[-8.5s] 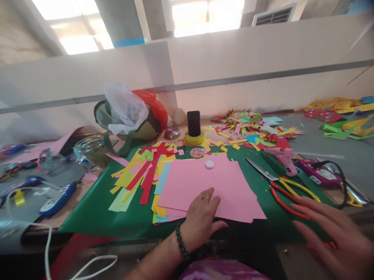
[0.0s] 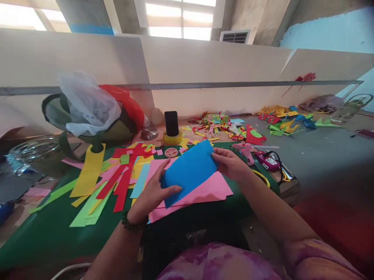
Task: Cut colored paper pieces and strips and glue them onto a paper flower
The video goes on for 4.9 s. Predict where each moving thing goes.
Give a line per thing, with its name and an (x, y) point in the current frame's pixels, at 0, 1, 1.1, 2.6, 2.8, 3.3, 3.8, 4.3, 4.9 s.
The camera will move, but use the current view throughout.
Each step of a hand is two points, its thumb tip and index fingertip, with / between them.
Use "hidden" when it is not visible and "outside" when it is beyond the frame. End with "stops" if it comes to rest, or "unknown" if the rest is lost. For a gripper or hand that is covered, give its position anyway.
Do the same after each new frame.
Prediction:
blue paper sheet: (188, 173) (198, 176) (199, 175) (197, 176) (196, 176) (195, 176) (195, 176) (194, 176) (194, 182)
stack of pink paper sheets: (190, 189) (190, 189) (190, 189) (190, 189) (190, 189) (185, 181) (187, 178) (189, 181) (189, 181)
left hand: (180, 185)/(169, 161) (180, 209)/(180, 194) (179, 210)/(181, 194) (183, 210)/(180, 192) (181, 206)/(181, 194) (155, 207)/(144, 181) (157, 208)/(149, 185) (183, 200)/(179, 185) (171, 198)/(175, 198)
right hand: (211, 156)/(208, 156) (217, 188)/(210, 188) (219, 188)/(212, 187) (208, 199)/(207, 180) (211, 205)/(210, 180) (214, 209)/(213, 176) (215, 191)/(213, 178) (219, 189)/(213, 185) (224, 194)/(217, 191)

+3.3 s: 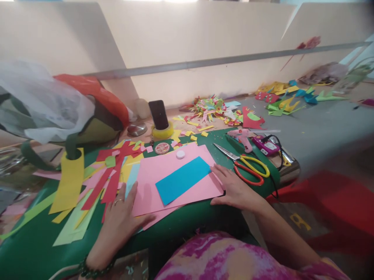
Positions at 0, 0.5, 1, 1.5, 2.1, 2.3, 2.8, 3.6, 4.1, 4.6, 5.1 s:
blue paper sheet: (183, 180) (183, 180) (186, 174) (189, 179) (190, 176) (190, 183) (185, 186) (185, 184) (180, 185) (184, 187) (186, 187)
left hand: (150, 208)/(135, 183) (151, 209)/(141, 186) (178, 198)/(173, 183) (164, 199)/(169, 197) (176, 200)/(182, 199) (173, 203)/(181, 200) (164, 202)/(167, 204) (159, 187)/(160, 191) (169, 190)/(158, 174) (163, 192)/(155, 188) (159, 196)/(151, 192)
right hand: (212, 203)/(209, 169) (212, 185)/(209, 171) (215, 183)/(210, 178) (220, 188)/(214, 184) (217, 191)/(214, 182) (205, 191)/(197, 180) (205, 191)/(201, 192) (200, 175)/(203, 172) (201, 177)/(208, 180) (206, 180)/(212, 182) (206, 177)/(210, 176)

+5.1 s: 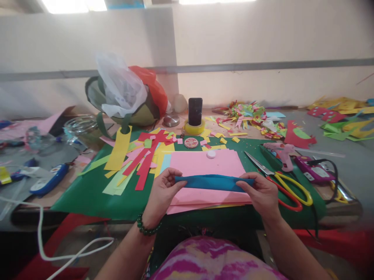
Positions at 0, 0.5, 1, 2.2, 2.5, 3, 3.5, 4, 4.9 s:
blue paper sheet: (212, 183) (208, 179) (210, 180) (204, 178) (202, 181) (200, 179) (201, 176) (202, 179) (205, 179)
left hand: (188, 181)/(181, 176) (182, 177)/(175, 172) (184, 177)/(175, 170) (181, 176)/(182, 165) (179, 177)/(182, 163) (183, 190)/(194, 188) (187, 212)/(188, 187) (191, 211)/(191, 187) (190, 214)/(190, 186)
right hand: (235, 179)/(238, 180) (238, 176)/(240, 166) (240, 173)/(244, 176) (225, 172)/(224, 170) (221, 174)/(218, 168) (225, 174)/(220, 163) (199, 191)/(197, 189) (231, 190)/(224, 190) (241, 211)/(240, 194)

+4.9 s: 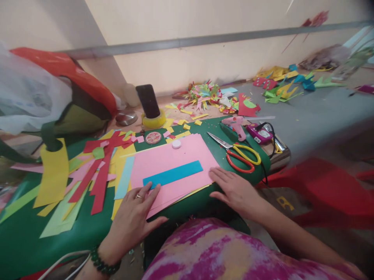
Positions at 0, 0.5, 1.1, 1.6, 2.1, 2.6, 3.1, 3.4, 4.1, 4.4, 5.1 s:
yellow and black utility knife: (278, 145) (278, 145) (278, 145) (278, 145) (278, 145) (278, 145) (278, 145) (278, 145) (278, 145) (279, 135) (265, 171)
left hand: (164, 214)/(159, 186) (162, 198)/(160, 185) (164, 199)/(160, 185) (165, 197)/(159, 186) (151, 196)/(161, 193) (182, 172)/(179, 161) (178, 173)/(178, 160) (178, 172)/(179, 161) (178, 173)/(180, 160) (178, 173)/(186, 164) (181, 176)/(189, 168)
right hand: (210, 192)/(208, 176) (177, 215)/(172, 180) (177, 223)/(169, 188) (189, 217)/(183, 184) (260, 200)/(258, 200) (234, 159)/(231, 152) (228, 152)/(224, 150) (255, 136)/(249, 138) (286, 132)/(285, 134) (272, 140)/(274, 145) (266, 177)/(267, 173)

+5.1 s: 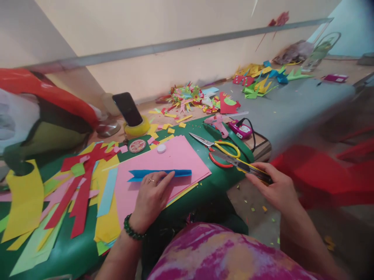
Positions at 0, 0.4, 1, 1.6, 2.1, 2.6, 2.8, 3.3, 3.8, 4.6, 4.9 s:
blue paper sheet: (160, 175) (162, 172) (162, 173) (164, 174) (160, 185) (164, 186) stops
yellow and black utility knife: (245, 167) (233, 170) (226, 172) (230, 173) (220, 176) (221, 176) (220, 181) (217, 182) (217, 183) (209, 188) (207, 188)
left hand: (167, 183)/(175, 173) (176, 189)/(168, 168) (172, 186)/(170, 171) (149, 183)/(159, 175) (176, 185)/(170, 170) (174, 186)/(177, 183) (174, 186)/(176, 180) (192, 201)/(188, 174) unknown
right hand: (247, 172)/(249, 168) (236, 175)/(236, 170) (230, 176)/(230, 171) (233, 178)/(234, 174) (225, 180)/(225, 176) (225, 179)/(225, 175) (223, 184)/(222, 179) (223, 185)/(216, 177) (224, 186)/(217, 179) (215, 191)/(209, 184) (213, 192)/(207, 185)

